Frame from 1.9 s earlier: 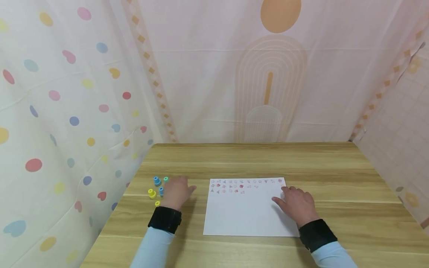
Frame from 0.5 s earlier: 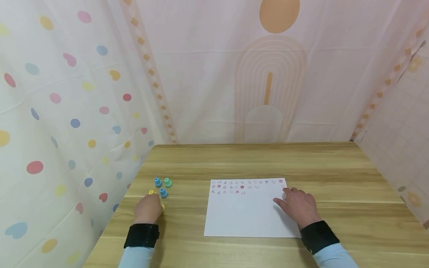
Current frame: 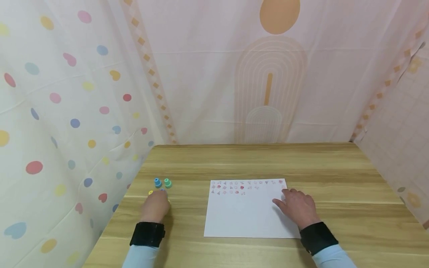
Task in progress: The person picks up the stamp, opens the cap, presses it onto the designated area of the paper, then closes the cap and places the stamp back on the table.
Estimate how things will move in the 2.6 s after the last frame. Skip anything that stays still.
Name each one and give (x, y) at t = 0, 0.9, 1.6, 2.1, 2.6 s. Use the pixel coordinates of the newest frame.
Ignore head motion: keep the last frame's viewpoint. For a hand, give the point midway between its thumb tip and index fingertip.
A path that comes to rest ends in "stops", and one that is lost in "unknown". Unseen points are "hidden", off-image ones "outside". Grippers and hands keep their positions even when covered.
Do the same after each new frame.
yellow stamp: (168, 202) (207, 189) (237, 189) (252, 194) (255, 194)
yellow stamp cap: hidden hidden (240, 189) (256, 194) (259, 194)
left hand: (156, 201) (197, 191) (226, 191) (241, 195) (245, 196)
right hand: (269, 197) (261, 194) (251, 193) (247, 192) (247, 193)

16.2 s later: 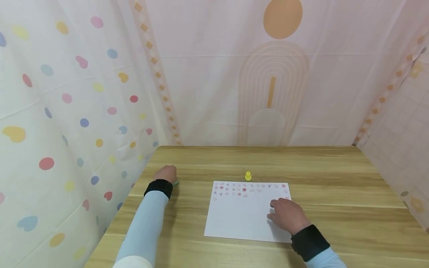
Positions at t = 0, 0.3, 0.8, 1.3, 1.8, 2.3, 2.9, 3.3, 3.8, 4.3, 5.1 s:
green stamp: (176, 182) (184, 180) (197, 175) (208, 179) (222, 183) (237, 189) (251, 195) (257, 198) (256, 198) (256, 196) (251, 192)
green stamp cap: hidden hidden hidden hidden hidden (241, 190) (256, 195) (261, 199) (261, 198) (261, 197) (260, 195)
left hand: (165, 177) (172, 175) (188, 174) (200, 179) (213, 184) (229, 189) (242, 195) (248, 200) (248, 199) (248, 197) (244, 193)
right hand: (260, 211) (260, 210) (259, 209) (259, 206) (256, 205) (252, 200) (250, 195) (250, 195) (249, 195) (250, 194) (250, 190)

